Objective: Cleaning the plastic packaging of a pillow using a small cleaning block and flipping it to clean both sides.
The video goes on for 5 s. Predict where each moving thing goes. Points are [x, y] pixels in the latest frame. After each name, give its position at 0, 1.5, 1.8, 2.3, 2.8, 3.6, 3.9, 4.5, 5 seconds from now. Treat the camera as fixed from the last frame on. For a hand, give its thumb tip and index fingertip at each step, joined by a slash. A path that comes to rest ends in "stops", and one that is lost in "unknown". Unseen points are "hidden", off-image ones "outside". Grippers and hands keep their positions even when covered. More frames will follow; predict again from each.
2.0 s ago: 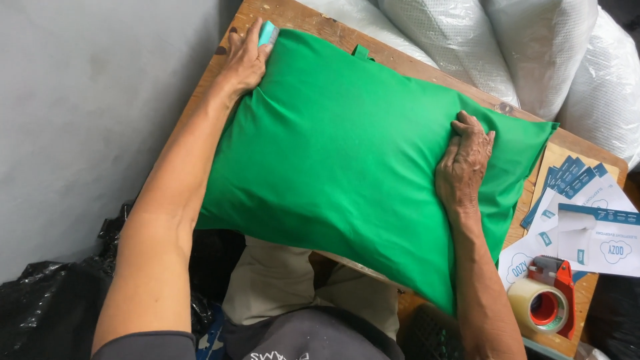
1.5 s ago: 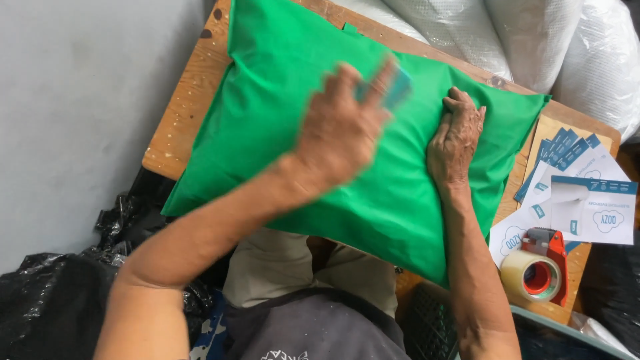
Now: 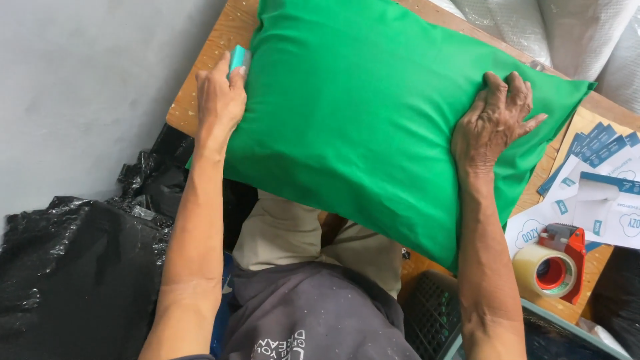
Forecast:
pillow in green carry bag: [390, 120] [372, 121] [381, 127] [384, 125] [375, 113] stops
small teal cleaning brush: [238, 63] [261, 108] [281, 124] [266, 123] [373, 186] [307, 146] [254, 119] [220, 144] [413, 208]
left hand: [240, 67]/[221, 43] [287, 127]/[257, 98] [295, 146]/[266, 117] [291, 139]/[264, 116] [379, 203]/[365, 181] [315, 159]/[276, 136] [281, 135]/[244, 112] [256, 155]/[218, 143] [397, 214]/[395, 194]
right hand: [485, 92]/[485, 77] [490, 90]/[487, 74] [482, 81]/[487, 67] [424, 79]/[451, 49] [434, 70]/[450, 59] [430, 73]/[451, 50] [431, 75]/[452, 48] [430, 74]/[452, 49] [432, 77]/[452, 53]

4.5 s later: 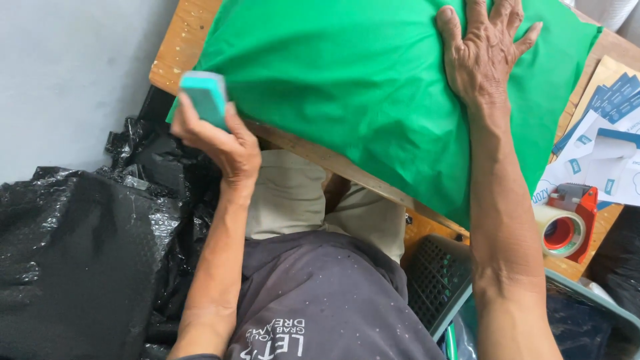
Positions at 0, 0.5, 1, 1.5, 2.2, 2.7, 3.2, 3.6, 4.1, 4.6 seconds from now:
pillow in green carry bag: [382, 62] [381, 58] [391, 57] [388, 53] [373, 56] [379, 55] [387, 44] [395, 43] [404, 31] [412, 30]
small teal cleaning brush: [206, 100] [421, 166] [406, 93] [151, 57] [138, 113] outside outside hidden hidden hidden
left hand: [247, 113]/[203, 99] [403, 174]/[402, 151] [386, 95]/[399, 62] [170, 65]/[131, 38] [166, 122]/[102, 116] [203, 0]/outside outside outside outside outside
right hand: [444, 10]/outside [446, 13]/outside [450, 16]/outside [447, 16]/outside [453, 15]/outside [448, 20]/outside [445, 23]/outside [441, 26]/outside stops

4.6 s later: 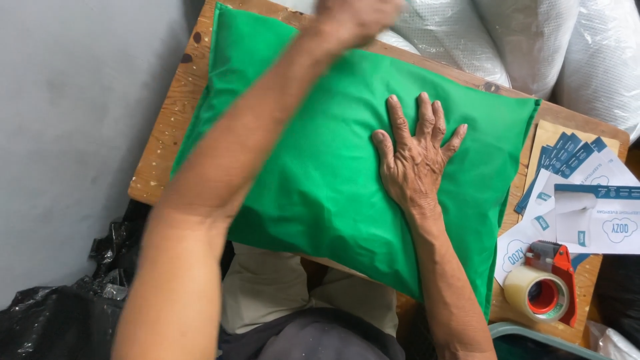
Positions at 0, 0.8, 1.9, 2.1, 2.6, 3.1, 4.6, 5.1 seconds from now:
pillow in green carry bag: [348, 155] [343, 158] [315, 154] [320, 156] [316, 151] [310, 154] [289, 144] [305, 150]
small teal cleaning brush: hidden [169, 13] [180, 56] [193, 85] [215, 20] outside [144, 177] [177, 129]
left hand: [398, 19]/[397, 17] [176, 26]/[153, 19] [200, 100]/[210, 99] [198, 107]/[209, 95] [199, 106]/[210, 93] [192, 106]/[206, 95] [119, 52]/[191, 82] [196, 109]/[199, 109]
right hand: [376, 134]/[392, 102] [382, 136]/[396, 104] [208, 59]/[168, 31] [213, 69]/[186, 72] [232, 20]/[215, 23] outside [168, 156]/[128, 169] [192, 128]/[181, 119]

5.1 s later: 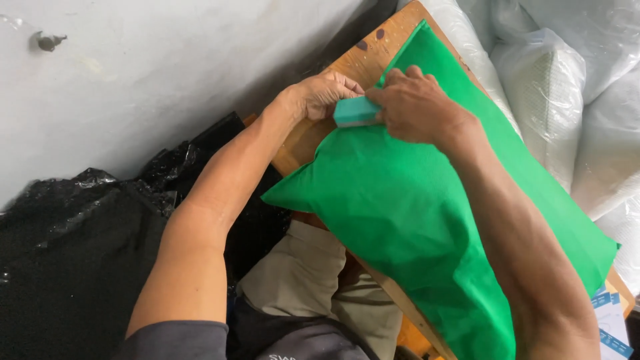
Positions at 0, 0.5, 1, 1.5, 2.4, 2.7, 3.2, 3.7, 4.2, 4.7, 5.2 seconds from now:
pillow in green carry bag: [445, 190] [450, 192] [454, 187] [445, 183] [448, 180] [446, 195] [463, 206] [477, 218] [494, 235] [500, 260] [478, 231]
small teal cleaning brush: [358, 111] [313, 152] [271, 184] [349, 126] [420, 45] [452, 34] [515, 100] [578, 166] [639, 231] [336, 228] outside
left hand: [365, 98]/[365, 99] [372, 102]/[366, 102] [372, 101]/[366, 100] [309, 117]/[328, 142] [301, 168]/[301, 170] [306, 154]/[319, 131] [413, 249]/[439, 183] [416, 242]/[432, 178] [443, 231]/[451, 170] [450, 170]/[440, 158] [414, 209]/[431, 150]
right hand: [377, 120]/[365, 104] [321, 174]/[326, 171] [293, 195]/[295, 189] [382, 144]/[349, 117] [433, 54]/[417, 50] [461, 47]/[467, 53] [521, 139]/[518, 150] [499, 128]/[487, 123] [633, 255]/outside [346, 220]/[341, 214] outside

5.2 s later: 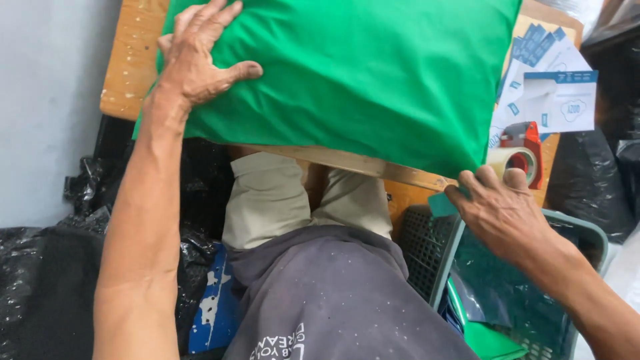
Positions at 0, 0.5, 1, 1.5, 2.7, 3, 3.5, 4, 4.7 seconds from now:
pillow in green carry bag: [340, 55] [368, 44] [370, 48] [373, 46] [382, 50] [383, 52] [362, 55] outside [375, 45]
small teal cleaning brush: [447, 203] [431, 92] [422, 71] [515, 5] [550, 79] [553, 86] stops
left hand: [263, 74]/[242, 5] [374, 40]/outside [384, 71]/[371, 3] [392, 82]/[366, 2] [391, 88]/[366, 0] [387, 86]/outside outside outside [183, 47]/[216, 33]
right hand: [468, 206]/[454, 191] [436, 123]/[430, 87] [425, 98]/[430, 63] [512, 16]/[515, 21] [542, 91]/[562, 83] [509, 87]/[522, 69] [531, 30]/[508, 41] outside [503, 128]/[506, 108]

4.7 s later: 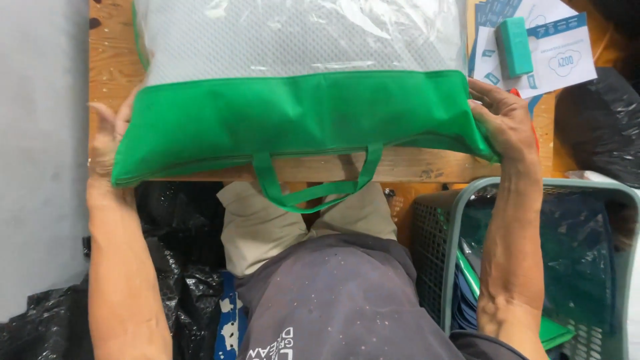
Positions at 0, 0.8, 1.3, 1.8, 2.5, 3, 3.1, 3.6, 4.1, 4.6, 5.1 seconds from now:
pillow in green carry bag: [300, 60] [301, 72] [303, 83] [316, 92] [288, 102] [287, 110] [285, 114] [283, 117] [288, 122] [285, 126] [293, 119]
small teal cleaning brush: [514, 47] [543, 42] [363, 216] [356, 242] [240, 151] [267, 183] [250, 198] [318, 223] [306, 225] [289, 242] [336, 231]
left hand: [108, 114]/[151, 87] [354, 173]/[346, 170] [288, 152]/[369, 152] [295, 149]/[376, 148] [196, 187]/[264, 159] [214, 214]/[275, 182] [218, 215]/[273, 184] [269, 201]/[267, 175] [278, 232]/[288, 209] [267, 240]/[288, 210] [234, 221]/[277, 195]
right hand: [465, 106]/[466, 83] [522, 64]/[548, 29] [374, 219]/[369, 195] [363, 246]/[362, 226] [255, 173]/[243, 150] [274, 209]/[267, 178] [263, 217]/[253, 190] [329, 245]/[315, 211] [314, 242]/[323, 200] [300, 255]/[294, 224] [338, 247]/[334, 215]

